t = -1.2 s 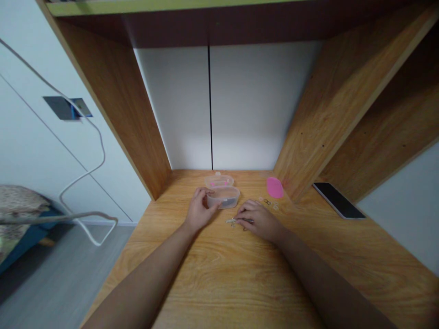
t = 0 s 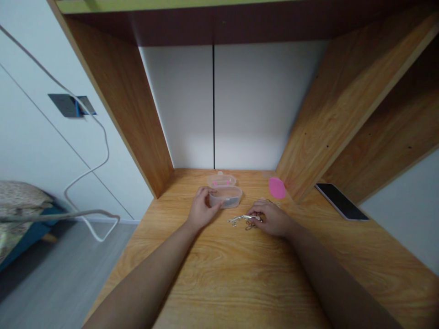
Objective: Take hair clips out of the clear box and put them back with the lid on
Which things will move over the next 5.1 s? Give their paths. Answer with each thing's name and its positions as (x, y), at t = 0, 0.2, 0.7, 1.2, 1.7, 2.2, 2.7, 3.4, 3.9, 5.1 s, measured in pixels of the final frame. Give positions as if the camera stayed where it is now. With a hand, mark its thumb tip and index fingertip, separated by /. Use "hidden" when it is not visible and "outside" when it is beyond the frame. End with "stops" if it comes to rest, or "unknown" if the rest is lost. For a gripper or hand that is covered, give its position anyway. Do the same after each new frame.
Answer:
clear plastic box with hinged lid: (224, 194) (225, 194) (225, 194) (224, 194) (225, 194) (225, 194) (225, 194) (232, 198) (232, 199) (223, 191)
long silver hair clip: (250, 218) (250, 213) (253, 208) (251, 206) (251, 209) (251, 207) (250, 203) (241, 201) (240, 207) hidden
left hand: (221, 202)/(217, 194) (221, 202)/(217, 194) (221, 202)/(217, 194) (221, 202)/(217, 194) (221, 202)/(217, 194) (222, 202)/(217, 194) (222, 202)/(217, 194) (228, 212)/(226, 201) (229, 212)/(226, 202) (221, 201)/(217, 194)
right hand: (251, 219)/(248, 218) (251, 215)/(247, 213) (254, 209)/(251, 209) (253, 207)/(250, 206) (253, 210)/(248, 207) (252, 211)/(250, 206) (254, 207)/(250, 203) (249, 204)/(242, 201) (246, 206)/(239, 200) (254, 221)/(251, 217)

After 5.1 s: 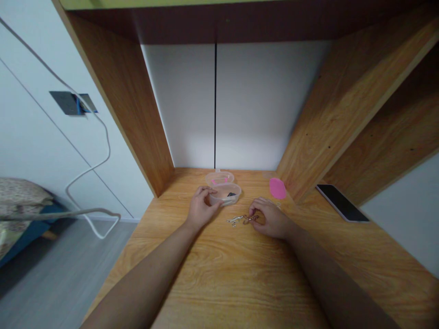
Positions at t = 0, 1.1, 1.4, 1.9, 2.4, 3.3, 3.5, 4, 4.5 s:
clear plastic box with hinged lid: (224, 191) (224, 192) (224, 191) (224, 191) (224, 191) (227, 193) (230, 194) (235, 198) (235, 199)
bunch of ornate metal hair clips: (241, 219) (240, 224) (240, 223) (235, 219) (234, 220) (237, 209) (240, 201) stops
left hand: (221, 201)/(217, 194) (221, 202)/(218, 194) (221, 202)/(218, 194) (221, 201)/(218, 194) (222, 201)/(218, 194) (223, 203)/(219, 195) (223, 205)/(220, 195) (226, 211)/(226, 199) (226, 210)/(226, 200)
right hand: (255, 221)/(252, 217) (250, 229)/(251, 222) (250, 226)/(252, 227) (239, 218)/(238, 217) (239, 220)/(236, 216) (245, 210)/(241, 208) (250, 205)/(246, 203) stops

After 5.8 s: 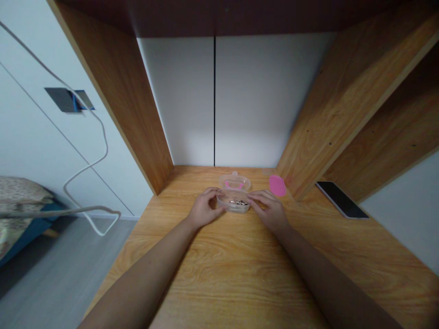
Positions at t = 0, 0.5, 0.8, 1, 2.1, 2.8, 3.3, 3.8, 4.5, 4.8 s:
clear plastic box with hinged lid: (235, 196) (235, 196) (238, 200) (239, 204) (222, 251) (228, 260) stops
bunch of ornate metal hair clips: (239, 203) (238, 202) (242, 207) (243, 210) (230, 262) (236, 272) stops
small black hair tie: (269, 199) (269, 199) (269, 199) (269, 199) (269, 199) (269, 199) (265, 234) (266, 239) stops
left hand: (225, 207)/(225, 197) (227, 210)/(221, 203) (229, 216)/(225, 208) (228, 220)/(225, 212) (211, 278)/(207, 249) (215, 287)/(211, 254) stops
right hand: (250, 201)/(246, 197) (281, 195)/(278, 185) (280, 193)/(274, 188) (278, 200)/(271, 193) (275, 252)/(261, 237) (277, 241)/(272, 232) (275, 243)/(266, 230) (277, 240)/(274, 238) (286, 234)/(277, 224) (282, 214)/(278, 200)

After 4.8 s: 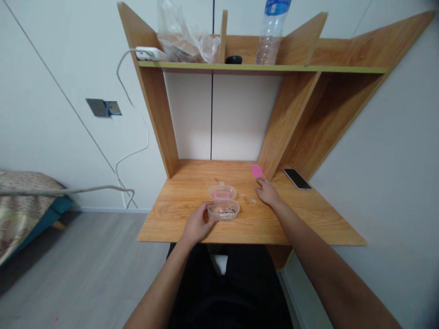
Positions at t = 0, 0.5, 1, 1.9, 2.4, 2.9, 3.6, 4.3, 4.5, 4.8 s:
pink oval lid: (257, 171) (259, 179) (261, 183) (224, 206) stops
right hand: (258, 188)/(256, 180) (261, 186)/(259, 182) (263, 186)/(264, 190) (239, 217)/(235, 213) (238, 218)/(235, 211) (238, 216)/(231, 205) (237, 217)/(230, 208) (237, 217)/(230, 206) (242, 212)/(237, 201) (246, 207)/(245, 197)

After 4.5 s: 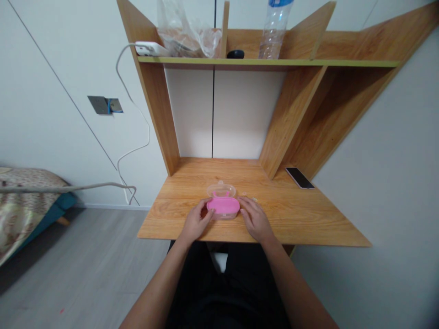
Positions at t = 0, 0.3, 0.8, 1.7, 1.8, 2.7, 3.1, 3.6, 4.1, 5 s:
right hand: (242, 210)/(237, 199) (246, 206)/(246, 195) (233, 218)/(233, 198) (245, 212)/(245, 193) (249, 208)/(249, 194) (244, 208)/(247, 204) (247, 208)/(250, 204) (251, 207)/(250, 206) (251, 206)/(252, 203) (250, 204)/(249, 203)

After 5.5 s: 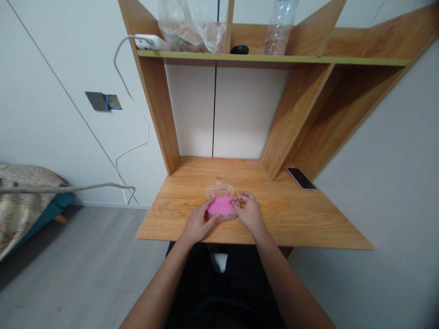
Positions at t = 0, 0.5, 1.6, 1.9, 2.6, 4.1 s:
small brown hair tie: hidden hidden (288, 221) (290, 222) (291, 221) (235, 203)
right hand: (234, 201)/(234, 201) (258, 197)/(257, 197) (303, 208)/(297, 204) (293, 219)/(294, 218) (294, 219)/(294, 220) (237, 202)/(238, 203)

